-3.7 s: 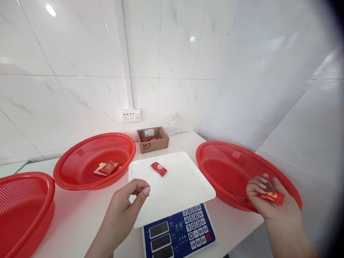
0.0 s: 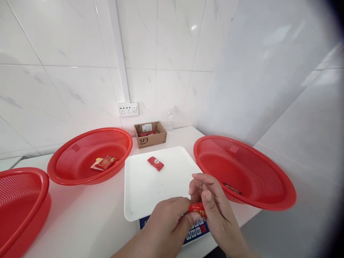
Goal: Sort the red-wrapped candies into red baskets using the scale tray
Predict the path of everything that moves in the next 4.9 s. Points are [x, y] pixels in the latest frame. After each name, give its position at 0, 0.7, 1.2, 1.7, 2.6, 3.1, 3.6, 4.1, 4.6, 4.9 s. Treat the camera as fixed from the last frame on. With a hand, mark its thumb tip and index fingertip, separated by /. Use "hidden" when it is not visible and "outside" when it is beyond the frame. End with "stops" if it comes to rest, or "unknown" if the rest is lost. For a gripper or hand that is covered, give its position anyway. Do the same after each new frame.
red candy with yellow lettering: [197, 209] [191, 204] [186, 205] [184, 214] [178, 209] [180, 209] [188, 224] [189, 225] [191, 230] [194, 229]
left hand: [199, 210]/[195, 229] [192, 208]/[191, 224] [186, 203]/[188, 222] [184, 204]/[176, 220] [182, 199]/[172, 213] [184, 205]/[174, 217] [192, 216]/[182, 231] [190, 212]/[182, 226] [190, 213]/[181, 229] [203, 226]/[197, 241]
right hand: [204, 190]/[193, 181] [191, 206]/[193, 227] [187, 208]/[192, 225] [185, 214]/[192, 228] [181, 201]/[189, 218] [183, 210]/[192, 225] [189, 224]/[188, 237] [190, 228]/[188, 239] [190, 233]/[201, 248] [197, 232]/[203, 250]

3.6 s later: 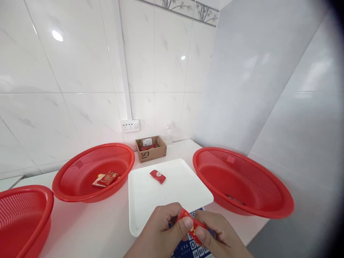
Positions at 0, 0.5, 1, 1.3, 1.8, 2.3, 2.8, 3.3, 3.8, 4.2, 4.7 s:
red candy with yellow lettering: [191, 225] [192, 226] [195, 233] [197, 230] [196, 215] [199, 218] [189, 217] [191, 223] [197, 222] [191, 220] [192, 229]
left hand: [194, 215]/[187, 234] [192, 212]/[186, 230] [193, 215]/[186, 232] [204, 223]/[201, 241] [202, 226]/[203, 246] [210, 234]/[201, 250] [189, 203]/[185, 223] [202, 219]/[186, 230] [196, 210]/[190, 232] [200, 218]/[194, 231] [201, 225]/[193, 240]
right hand: [192, 224]/[193, 242] [193, 227]/[194, 244] [194, 235]/[206, 252] [200, 233]/[208, 254] [200, 223]/[201, 249] [199, 218]/[200, 239] [194, 226]/[198, 239] [195, 221]/[205, 237] [204, 235]/[198, 227] [195, 225]/[185, 212] [194, 238]/[188, 219]

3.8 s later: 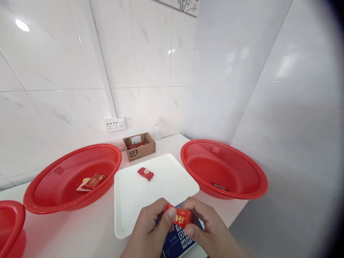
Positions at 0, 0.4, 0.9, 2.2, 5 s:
red candy with yellow lettering: [179, 216] [174, 215] [175, 224] hidden hidden
left hand: [177, 205]/[173, 227] [182, 212]/[178, 226] [182, 219]/[177, 234] [156, 196]/[151, 202] unknown
right hand: [184, 229]/[181, 220] [178, 220]/[169, 207] [176, 233]/[171, 214] [262, 146]/[266, 115] unknown

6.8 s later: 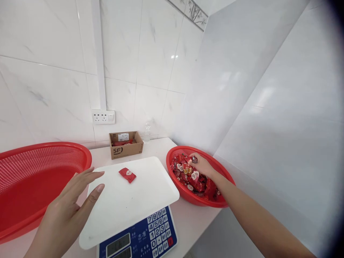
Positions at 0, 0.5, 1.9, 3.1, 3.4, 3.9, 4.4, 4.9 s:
red candy with round white logo: [127, 175] [127, 175] [127, 175] [122, 175] [122, 175] [141, 171] [122, 200] [132, 224]

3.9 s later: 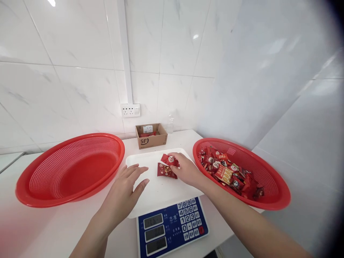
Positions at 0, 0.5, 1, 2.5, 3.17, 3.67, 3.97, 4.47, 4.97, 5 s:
red candy with round white logo: [169, 160] [160, 183] [176, 206] hidden hidden hidden hidden hidden hidden hidden
dark red packet with gold characters: [166, 171] [166, 171] [166, 171] [153, 179] [154, 181] stops
red candy with white rectangular label: hidden hidden hidden hidden hidden hidden [213, 159] [220, 150] [223, 149] [223, 148]
left hand: [147, 179]/[148, 169] [157, 183]/[158, 173] [169, 203]/[161, 219] [153, 180]/[151, 171] [147, 183]/[156, 173] [151, 182]/[153, 172] stops
right hand: [173, 166]/[167, 155] [162, 190]/[155, 174] [167, 216]/[183, 219] [157, 173]/[150, 165] [204, 162]/[198, 160] [204, 169]/[204, 167] [212, 160]/[210, 157] [219, 152]/[216, 149] [220, 151]/[219, 151] [220, 151]/[219, 152]

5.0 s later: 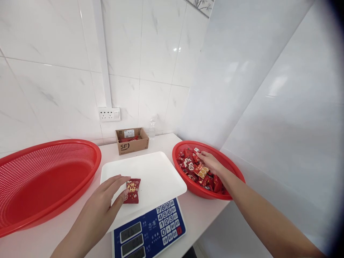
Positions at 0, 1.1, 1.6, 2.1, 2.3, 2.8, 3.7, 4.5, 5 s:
dark red packet with gold characters: [132, 191] [130, 182] stops
red candy with white rectangular label: [197, 150] [141, 184] [144, 181] stops
left hand: [126, 190]/[129, 179] [125, 190]/[133, 194] [117, 186]/[118, 178] [121, 190]/[122, 182] [121, 190]/[123, 182] [121, 190]/[123, 184] [117, 189]/[121, 184] [117, 188]/[121, 183] [130, 204]/[135, 187]
right hand: [195, 153]/[194, 154] [146, 182]/[138, 184] [194, 161]/[194, 160] [186, 172]/[186, 169] [192, 164]/[192, 161] [192, 155]/[190, 152] [153, 155]/[153, 152] [184, 159]/[179, 156] [150, 183]/[144, 180]

